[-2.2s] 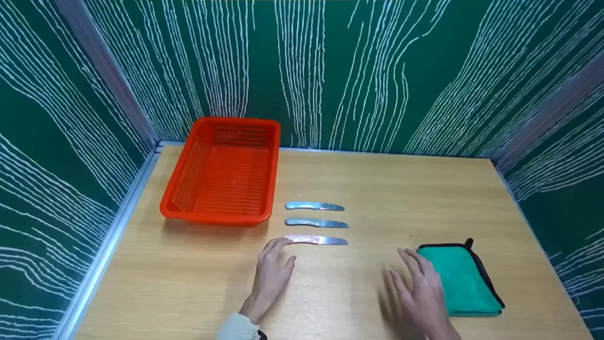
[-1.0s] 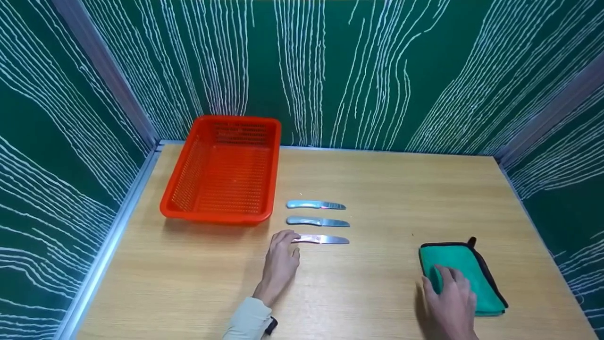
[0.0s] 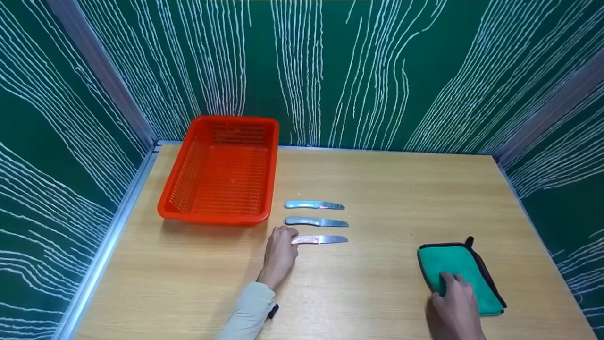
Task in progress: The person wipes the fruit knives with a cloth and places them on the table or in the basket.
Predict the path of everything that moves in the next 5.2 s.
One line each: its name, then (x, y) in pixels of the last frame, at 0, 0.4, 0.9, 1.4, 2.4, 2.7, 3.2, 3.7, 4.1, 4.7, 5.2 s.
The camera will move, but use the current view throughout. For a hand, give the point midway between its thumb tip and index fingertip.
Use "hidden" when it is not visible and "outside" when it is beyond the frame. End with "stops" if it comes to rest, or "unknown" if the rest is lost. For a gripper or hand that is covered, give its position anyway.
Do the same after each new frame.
pink-handled fruit knife: (316, 240) (315, 238) (316, 240) (314, 242) (322, 242) (325, 246) (329, 252) (334, 256) (340, 259) (332, 260) (336, 259)
green cloth with black trim: (462, 276) (462, 276) (461, 275) (461, 278) (448, 276) (438, 274) (419, 268) (403, 260) (382, 258) (373, 256) (376, 257)
left hand: (309, 237) (309, 239) (310, 240) (309, 238) (310, 245) (313, 248) (317, 255) (323, 261) (329, 264) (326, 262) (322, 263)
right hand: (453, 281) (453, 281) (453, 282) (450, 283) (455, 274) (451, 270) (450, 257) (431, 251) (388, 255) (368, 269) (384, 267)

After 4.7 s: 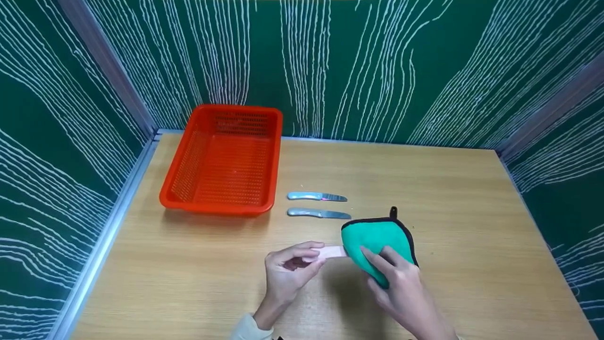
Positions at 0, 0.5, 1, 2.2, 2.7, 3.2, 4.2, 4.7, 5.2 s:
green cloth with black trim: (379, 247) (382, 248) (401, 262) (380, 247) (382, 246) (395, 268) (384, 256) (376, 242) (378, 240)
right hand: (374, 260) (389, 259) (423, 250) (377, 259) (389, 255) (415, 252) (400, 245) (373, 251) (383, 248)

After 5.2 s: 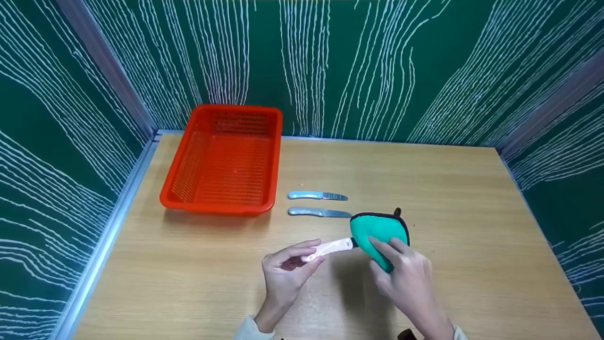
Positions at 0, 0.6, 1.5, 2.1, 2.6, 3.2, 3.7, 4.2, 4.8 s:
green cloth with black trim: (379, 238) (393, 257) (386, 254) (377, 242) (379, 241) (393, 254) (403, 260) (403, 261) (381, 263)
left hand: (330, 252) (326, 249) (333, 249) (334, 252) (329, 250) (324, 249) (318, 247) (315, 243) (325, 245)
right hand: (385, 246) (415, 240) (407, 239) (378, 251) (385, 248) (411, 245) (424, 246) (428, 245) (398, 249)

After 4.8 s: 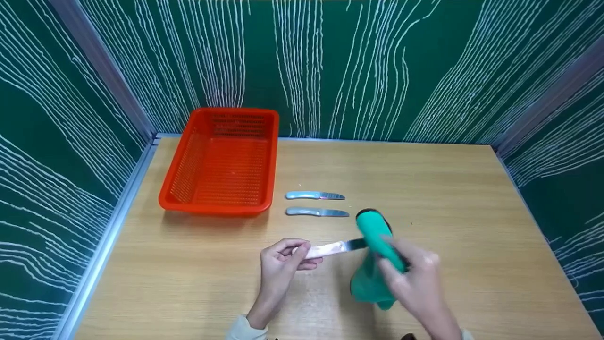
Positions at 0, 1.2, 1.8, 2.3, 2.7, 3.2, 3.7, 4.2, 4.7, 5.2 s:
green cloth with black trim: (376, 259) (375, 255) (382, 256) (366, 245) (366, 245) (371, 247) (377, 264) (382, 259) (371, 257) (365, 243)
left hand: (321, 242) (312, 245) (315, 245) (316, 244) (317, 246) (315, 247) (310, 248) (310, 247) (315, 245) (316, 245)
right hand: (393, 244) (390, 245) (406, 240) (367, 252) (366, 256) (378, 253) (394, 248) (406, 240) (390, 242) (361, 252)

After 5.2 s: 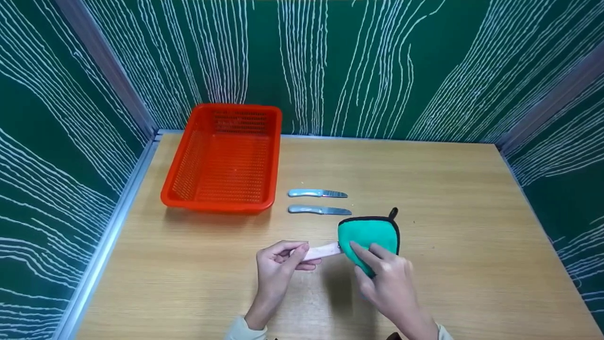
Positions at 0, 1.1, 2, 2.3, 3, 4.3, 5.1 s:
pink-handled fruit knife: (332, 249) (326, 249) (330, 249) (330, 249) (329, 250) (312, 243) (281, 205)
green cloth with black trim: (369, 242) (378, 259) (373, 258) (364, 250) (363, 243) (378, 260) (395, 264)
left hand: (320, 244) (310, 244) (315, 245) (315, 244) (313, 245) (295, 245) (277, 222)
right hand: (364, 251) (396, 244) (395, 242) (371, 249) (365, 252) (395, 245) (412, 247)

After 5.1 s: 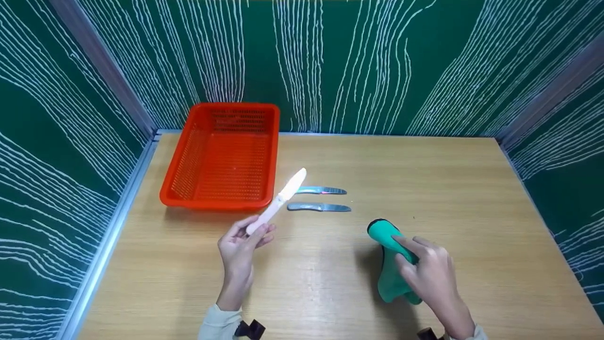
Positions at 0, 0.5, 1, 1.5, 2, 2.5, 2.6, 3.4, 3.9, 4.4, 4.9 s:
pink-handled fruit knife: (278, 202) (248, 190) (230, 187) (211, 175) (214, 170) (217, 177) (217, 178) (232, 180) stops
green cloth with black trim: (394, 260) (402, 259) (414, 265) stops
left hand: (275, 219) (251, 205) (235, 199) (224, 184) (227, 172) (232, 180) (232, 184) (242, 174) (256, 174) (280, 183) (297, 189)
right hand: (410, 242) (421, 242) (433, 246) (438, 247) (439, 247) stops

